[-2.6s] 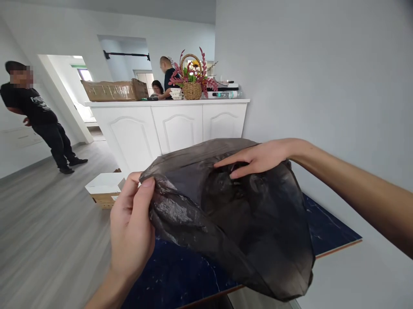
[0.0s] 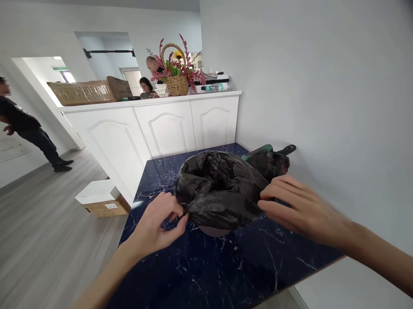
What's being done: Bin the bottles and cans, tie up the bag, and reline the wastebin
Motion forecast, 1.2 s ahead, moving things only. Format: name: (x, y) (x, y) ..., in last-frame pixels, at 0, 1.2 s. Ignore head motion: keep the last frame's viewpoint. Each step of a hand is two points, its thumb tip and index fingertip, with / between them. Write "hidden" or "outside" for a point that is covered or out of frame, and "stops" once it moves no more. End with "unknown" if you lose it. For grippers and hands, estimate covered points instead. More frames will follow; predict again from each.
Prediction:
black plastic bin liner: (221, 189) (291, 188)
mauve plastic wastebin: (218, 208) (283, 205)
left hand: (184, 212)/(179, 221) (177, 228)/(177, 233)
right hand: (264, 203)/(256, 210) (322, 205)/(314, 192)

